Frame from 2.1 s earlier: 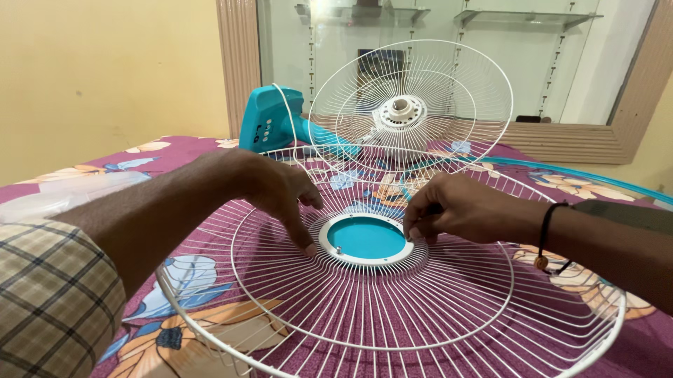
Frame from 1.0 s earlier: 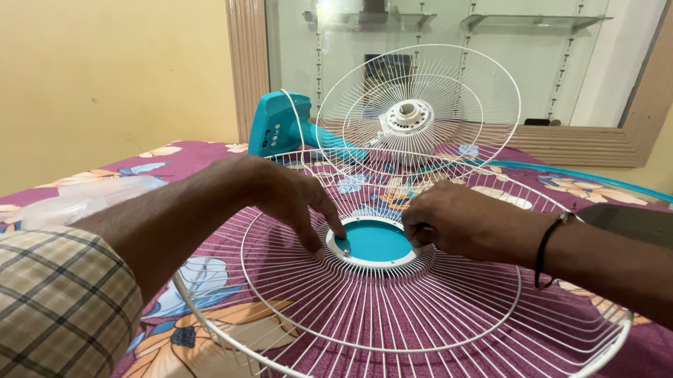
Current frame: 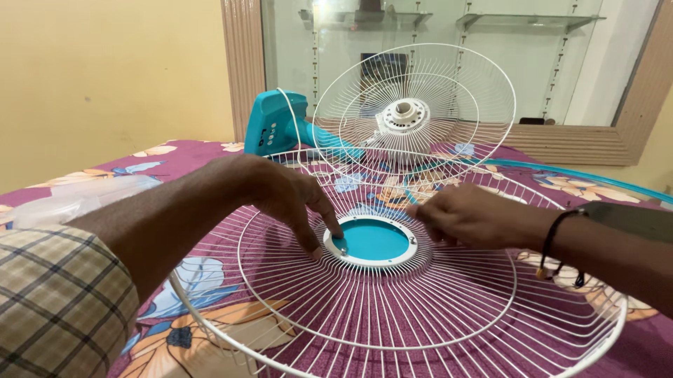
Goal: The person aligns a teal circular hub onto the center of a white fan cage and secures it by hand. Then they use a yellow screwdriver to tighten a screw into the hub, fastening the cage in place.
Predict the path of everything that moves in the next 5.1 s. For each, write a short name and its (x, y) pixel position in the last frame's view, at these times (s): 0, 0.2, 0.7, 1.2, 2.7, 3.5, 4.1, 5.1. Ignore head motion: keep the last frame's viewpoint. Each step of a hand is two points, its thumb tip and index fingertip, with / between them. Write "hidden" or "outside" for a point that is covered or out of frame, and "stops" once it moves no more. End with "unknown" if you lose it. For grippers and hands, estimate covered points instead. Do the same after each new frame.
small metal screw: hidden hidden hidden hidden hidden (569, 207) (398, 155) (357, 212)
left hand: (315, 260)/(341, 240) (315, 261)/(341, 242) (316, 262)/(341, 240) (315, 257)/(341, 236) (467, 259)/(473, 213) (426, 226)/(429, 190) (335, 235)/(335, 194) (327, 254)/(332, 215)
right hand: (407, 212)/(440, 240) (420, 225)/(418, 223) (412, 242)/(412, 239) (425, 202)/(436, 216) (550, 237)/(543, 231) (567, 207)/(568, 212) (407, 153)/(401, 156) (366, 210)/(358, 206)

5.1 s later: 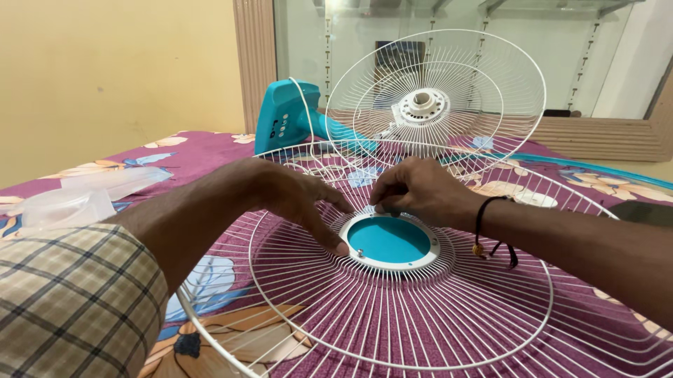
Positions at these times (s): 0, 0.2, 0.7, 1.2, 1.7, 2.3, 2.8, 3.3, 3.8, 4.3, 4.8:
left hand: (341, 255)/(346, 211) (339, 256)/(345, 211) (340, 255)/(345, 213) (341, 256)/(346, 212) (344, 242)/(347, 214) (345, 222)/(348, 210) stops
right hand: (382, 206)/(374, 202) (382, 208)/(373, 204) (380, 212)/(369, 207) (377, 212)/(370, 212) (386, 208)/(378, 198) (380, 212)/(369, 212) (374, 210)/(375, 210) (383, 205)/(378, 196) (380, 212)/(374, 208) (381, 200)/(379, 198) (441, 163)/(440, 176)

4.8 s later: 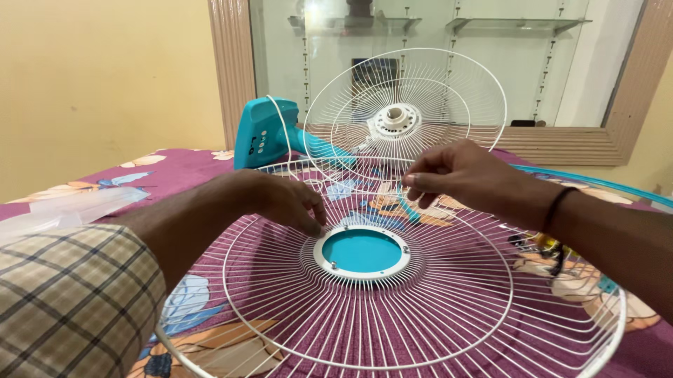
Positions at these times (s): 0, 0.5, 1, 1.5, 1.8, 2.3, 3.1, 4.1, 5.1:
yellow screwdriver: (547, 243) (547, 243) (547, 243) (560, 246) (593, 229) (604, 144) (391, 140) (374, 183) (361, 181)
left hand: (321, 236)/(320, 225) (346, 228)/(338, 204) (393, 235)/(382, 200) (381, 238)/(371, 204) (361, 233)/(351, 206) (331, 229)/(323, 204) (351, 223)/(342, 179) (345, 256)/(337, 217) (331, 234)/(333, 221)
right hand: (406, 177)/(407, 189) (538, 157)/(525, 165) (575, 247)/(584, 242) (571, 251)/(588, 250) (602, 219)/(599, 212) (618, 123)/(634, 119) (401, 115)/(404, 114) (381, 156)/(380, 154) (365, 155)/(362, 148)

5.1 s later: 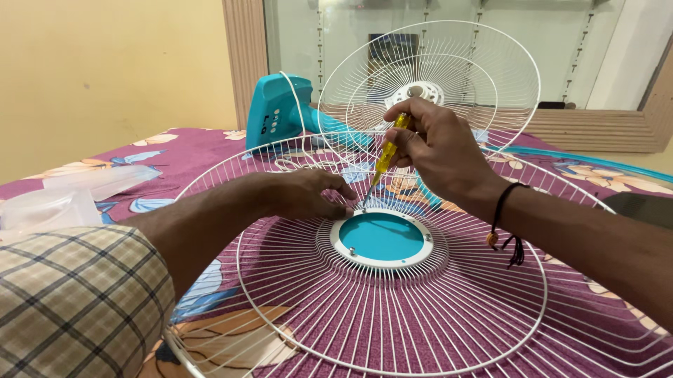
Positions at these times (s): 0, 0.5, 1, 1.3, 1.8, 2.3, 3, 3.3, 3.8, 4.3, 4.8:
yellow screwdriver: (386, 158) (383, 159) (378, 161) (386, 153) (390, 154) (387, 159) (375, 160) (383, 164) (397, 148) (388, 159) (387, 159)
right hand: (390, 129)/(386, 122) (384, 132)/(385, 123) (368, 135)/(390, 143) (388, 118)/(398, 126) (397, 126)/(391, 115) (391, 132)/(383, 125) (364, 135)/(380, 144) (371, 130)/(391, 149) (408, 119)/(402, 120) (396, 135)/(388, 127) (397, 134)/(385, 121)

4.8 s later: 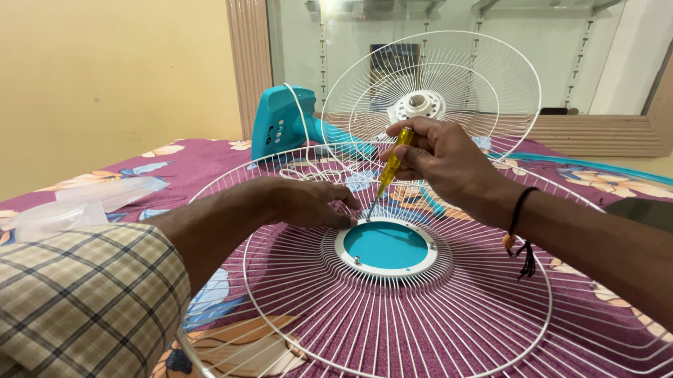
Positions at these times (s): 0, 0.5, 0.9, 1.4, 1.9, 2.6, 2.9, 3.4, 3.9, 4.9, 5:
yellow screwdriver: (389, 171) (386, 172) (384, 174) (376, 171) (381, 174) (400, 165) (393, 173) (394, 171) (393, 171) (372, 171) (373, 171)
right hand: (399, 147)/(387, 135) (399, 154)/(379, 128) (393, 159)/(373, 137) (379, 149)/(365, 133) (374, 151)/(390, 159) (411, 143)/(400, 126) (402, 154)/(390, 136) (404, 152)/(392, 134) (403, 151)/(390, 134) (372, 149)/(362, 130) (373, 149)/(363, 124)

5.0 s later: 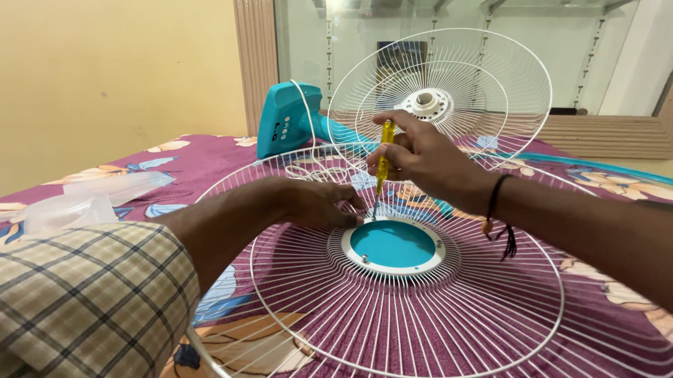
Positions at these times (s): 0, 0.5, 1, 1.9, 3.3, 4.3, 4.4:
yellow screwdriver: (382, 168) (381, 170) (374, 170) (417, 146) (392, 168) (388, 165) (384, 166)
right hand: (382, 145)/(372, 121) (382, 151)/(367, 124) (367, 154)/(367, 134) (427, 119)/(423, 104) (398, 153)/(379, 129) (391, 147)/(373, 116) (388, 146)/(370, 119)

